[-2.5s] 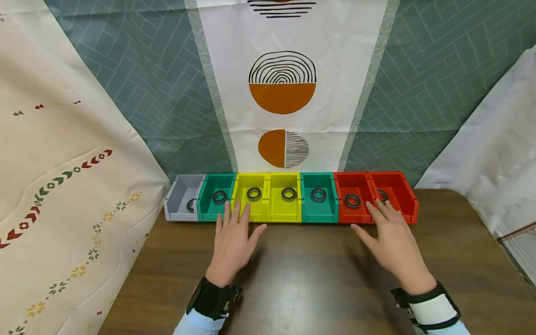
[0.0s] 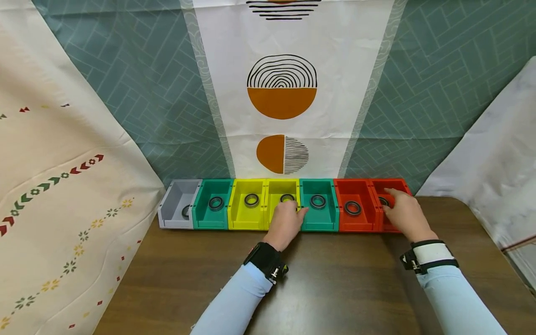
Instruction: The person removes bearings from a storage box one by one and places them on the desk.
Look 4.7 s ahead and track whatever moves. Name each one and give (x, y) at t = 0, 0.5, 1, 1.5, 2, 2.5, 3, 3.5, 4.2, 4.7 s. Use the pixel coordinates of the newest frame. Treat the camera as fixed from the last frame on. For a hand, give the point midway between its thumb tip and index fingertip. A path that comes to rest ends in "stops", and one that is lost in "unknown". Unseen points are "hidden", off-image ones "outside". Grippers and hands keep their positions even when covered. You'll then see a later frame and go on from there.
black metal ring bearing: (384, 202) (384, 202) (384, 206) (384, 208) (387, 207) (395, 201) (403, 196) (409, 204) (409, 232) (405, 244)
right hand: (383, 198) (379, 205) (378, 206) (380, 206) (380, 207) (388, 201) (395, 195) (401, 205) (402, 232) (397, 244)

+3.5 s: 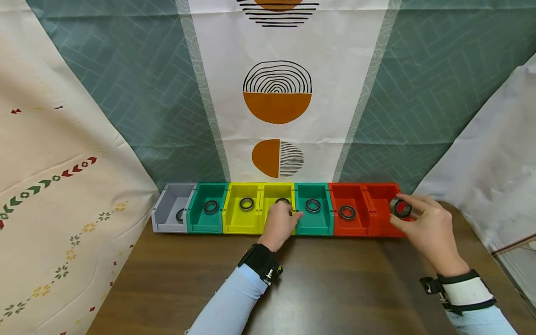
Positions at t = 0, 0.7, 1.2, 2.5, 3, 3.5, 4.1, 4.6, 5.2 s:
black metal ring bearing: (401, 207) (402, 235) (398, 247) (394, 249) stops
right hand: (394, 208) (395, 235) (390, 247) (386, 250) (387, 238) (362, 207) (343, 202) (338, 205) (337, 209)

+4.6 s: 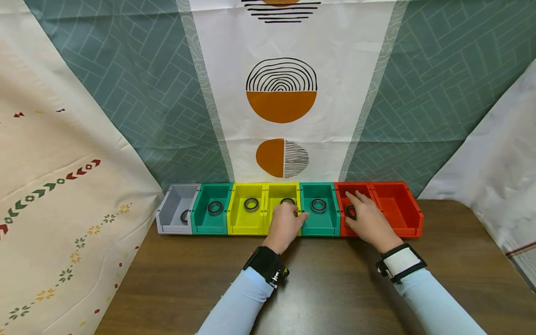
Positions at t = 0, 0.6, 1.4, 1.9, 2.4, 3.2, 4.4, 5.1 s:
black metal ring bearing: (352, 212) (349, 212) (347, 212) (347, 212) (346, 212) (348, 212) (356, 210) (370, 227)
right hand: (345, 206) (344, 209) (343, 214) (343, 215) (343, 217) (342, 214) (347, 209) (361, 224)

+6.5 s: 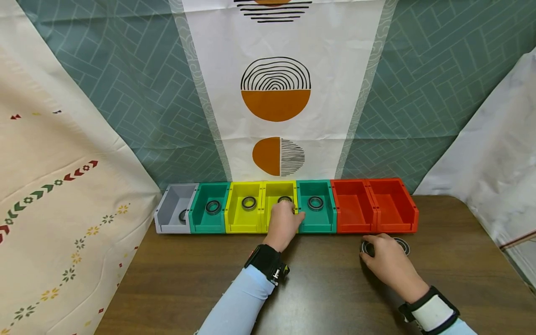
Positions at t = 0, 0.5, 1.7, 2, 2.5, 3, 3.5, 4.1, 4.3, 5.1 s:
right hand: (361, 248) (361, 248) (356, 235) (343, 220) (317, 203) (308, 203) (307, 202) (304, 207) stops

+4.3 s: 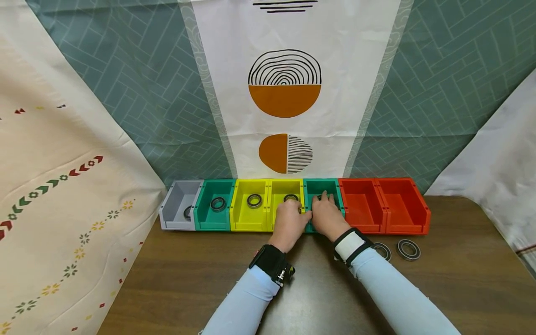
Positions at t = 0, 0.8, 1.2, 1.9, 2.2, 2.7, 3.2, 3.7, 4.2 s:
black metal ring bearing: (318, 199) (320, 198) (318, 203) (314, 212) (320, 206) (338, 192) (353, 196) (356, 218) (351, 237)
right hand: (312, 205) (312, 206) (312, 212) (314, 214) (315, 211) (331, 190) (344, 193) (346, 215) (343, 237)

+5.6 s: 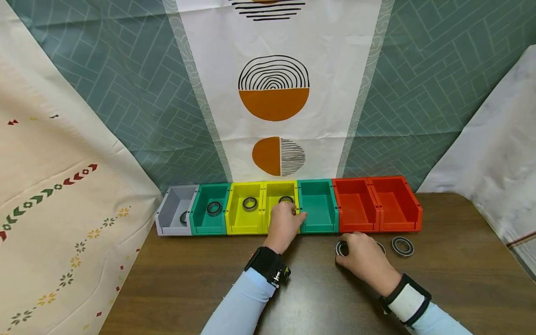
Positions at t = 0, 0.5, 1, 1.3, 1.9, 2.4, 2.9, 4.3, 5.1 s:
left hand: (302, 215) (302, 214) (302, 215) (302, 214) (301, 212) (298, 208) (288, 200) (290, 206) (282, 197)
right hand: (337, 250) (336, 251) (328, 216) (328, 207) (331, 207) stops

